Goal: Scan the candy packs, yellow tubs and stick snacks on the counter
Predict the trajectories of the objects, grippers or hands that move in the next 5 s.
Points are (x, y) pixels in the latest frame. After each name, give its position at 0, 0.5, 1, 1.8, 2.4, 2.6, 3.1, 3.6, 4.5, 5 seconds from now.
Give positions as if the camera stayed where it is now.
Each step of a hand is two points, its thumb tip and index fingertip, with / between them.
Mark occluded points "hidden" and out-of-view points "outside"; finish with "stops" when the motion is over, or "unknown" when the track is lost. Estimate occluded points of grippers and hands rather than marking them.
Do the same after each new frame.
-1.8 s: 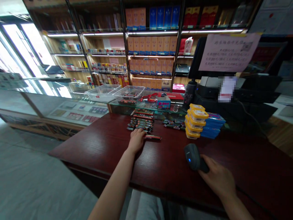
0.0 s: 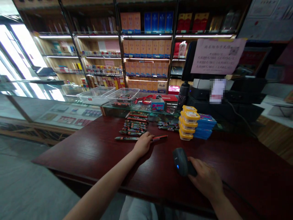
dark gray handheld barcode scanner: (182, 163) (183, 161) (185, 161) (185, 163) (183, 161) (182, 158) (178, 158) (184, 158) (186, 159) (186, 160)
red and black stick snack: (158, 139) (167, 127) (168, 131) (168, 131) hidden hidden hidden hidden hidden hidden
red and black stick snack: (127, 139) (127, 139) (127, 139) (140, 140) (157, 133) (158, 133) (156, 132) (160, 135) (168, 131) (166, 133)
left hand: (152, 140)/(156, 138) (163, 131)/(163, 127) (161, 133)/(162, 130) (132, 142)/(136, 139) (152, 140)/(153, 136) (151, 138)/(153, 137) (151, 137)/(153, 137) (152, 140)/(154, 138) (161, 133)/(161, 125) (131, 134)/(135, 131)
right hand: (193, 170)/(188, 159) (194, 169)/(188, 159) (196, 169)/(190, 159) (193, 170)/(190, 161) (191, 170)/(187, 160) (183, 168)/(182, 160) (177, 170)/(176, 158) (193, 167)/(189, 157) stops

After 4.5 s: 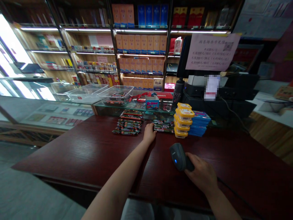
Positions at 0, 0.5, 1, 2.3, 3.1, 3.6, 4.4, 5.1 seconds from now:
dark gray handheld barcode scanner: (180, 158) (181, 158) (181, 159) (165, 161) (178, 160) stops
red and black stick snack: (125, 133) (130, 133) (127, 136) (143, 131) (148, 135) (162, 134) stops
left hand: (156, 131)/(155, 124) (124, 134)/(128, 131) (118, 138)/(123, 134) (139, 140)/(140, 132) (141, 141)/(144, 136) (155, 135)/(157, 131) (141, 132)/(142, 127) (122, 129)/(124, 127)
right hand: (188, 165)/(185, 155) (189, 166)/(185, 157) (187, 166)/(185, 157) (163, 176)/(163, 166) (186, 168)/(182, 158) (188, 168)/(183, 158) stops

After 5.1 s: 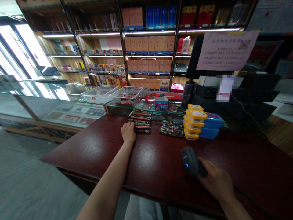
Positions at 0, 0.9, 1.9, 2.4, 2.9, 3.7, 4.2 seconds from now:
red and black stick snack: (141, 130) (161, 134) (163, 135) (163, 134) (166, 140) (176, 136) (174, 137)
left hand: (133, 128)/(135, 126) (158, 140)/(158, 136) (158, 141)/(157, 137) (157, 141)/(157, 137) (159, 142)/(159, 140) (170, 137)/(167, 129) (134, 131)/(137, 128)
right hand: (202, 170)/(196, 160) (194, 168)/(192, 157) (191, 168)/(189, 156) (192, 168)/(189, 157) (204, 172)/(198, 162) (206, 170)/(200, 160) (206, 171)/(201, 161)

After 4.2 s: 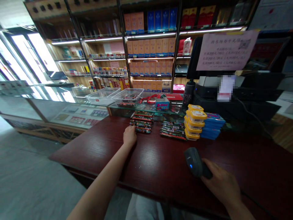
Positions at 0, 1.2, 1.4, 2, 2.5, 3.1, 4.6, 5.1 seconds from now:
dark gray handheld barcode scanner: (195, 163) (193, 161) (189, 159) (191, 158) (196, 161) stops
red and black stick snack: (142, 131) (160, 134) (162, 135) (162, 134) (167, 140) (175, 139) (173, 140) (173, 140)
red and black stick snack: hidden (141, 128) (141, 128) (141, 128) (141, 128) (141, 128) (147, 127) (155, 130)
left hand: (135, 132)/(138, 128) (156, 140)/(158, 138) (157, 140)/(158, 139) (157, 140)/(157, 138) (160, 142)/(161, 140) (169, 139)/(166, 131) (142, 130)/(141, 127) (148, 137)/(150, 133)
right hand: (205, 171)/(201, 161) (198, 171)/(195, 161) (189, 170)/(189, 161) (188, 169)/(188, 158) (205, 170)/(202, 160) (207, 169)/(202, 159) (206, 170)/(203, 161) (201, 169)/(199, 162)

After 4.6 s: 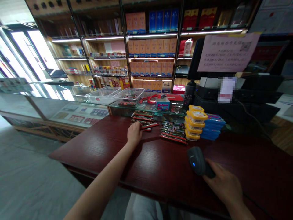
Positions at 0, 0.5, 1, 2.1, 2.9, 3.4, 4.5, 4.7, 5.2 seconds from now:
dark gray handheld barcode scanner: (198, 161) (197, 161) (186, 155) (202, 154) (202, 155) (201, 155) (180, 160) stops
red and black stick snack: (148, 126) (156, 130) (157, 132) (173, 143) stops
red and black stick snack: hidden (142, 129) (142, 129) (142, 129) (142, 129) (142, 131) (155, 133) stops
left hand: (143, 130)/(142, 127) (149, 137)/(151, 132) (151, 139)/(152, 136) (165, 143)/(167, 140) (142, 128)/(144, 127) (134, 131)/(137, 130) (152, 138)/(154, 133) stops
right hand: (207, 169)/(204, 161) (202, 169)/(199, 162) (182, 165)/(183, 158) (207, 162)/(208, 154) (206, 163)/(208, 155) (205, 162)/(208, 155) (180, 172)/(178, 161) stops

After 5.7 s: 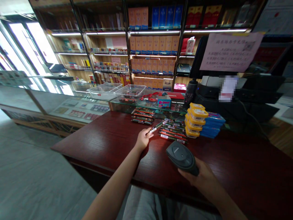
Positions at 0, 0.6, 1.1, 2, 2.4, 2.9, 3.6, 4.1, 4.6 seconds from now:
dark gray handheld barcode scanner: (181, 157) (182, 164) (188, 157) (191, 157) (191, 158) (191, 156) (188, 155) (170, 152) (174, 156)
red and black stick snack: (156, 128) (156, 128) (163, 128) (172, 119) hidden hidden hidden hidden hidden
red and black stick snack: (141, 122) (141, 122) (141, 122) (141, 122) (141, 122) (145, 121) (151, 122) (150, 125) (151, 125)
left hand: (152, 132)/(153, 129) (153, 132)/(153, 129) (153, 131)/(155, 128) (164, 122)/(165, 117) (139, 120)/(142, 117) (137, 119)/(138, 119) (147, 132)/(148, 126) (147, 133)/(147, 130) (147, 133)/(148, 130)
right hand: (178, 168)/(177, 161) (192, 174)/(185, 161) (197, 165)/(193, 154) (200, 164)/(195, 155) (199, 164)/(195, 155) (199, 163)/(195, 154) (192, 162)/(189, 154) (168, 163)/(167, 153) (174, 165)/(175, 155)

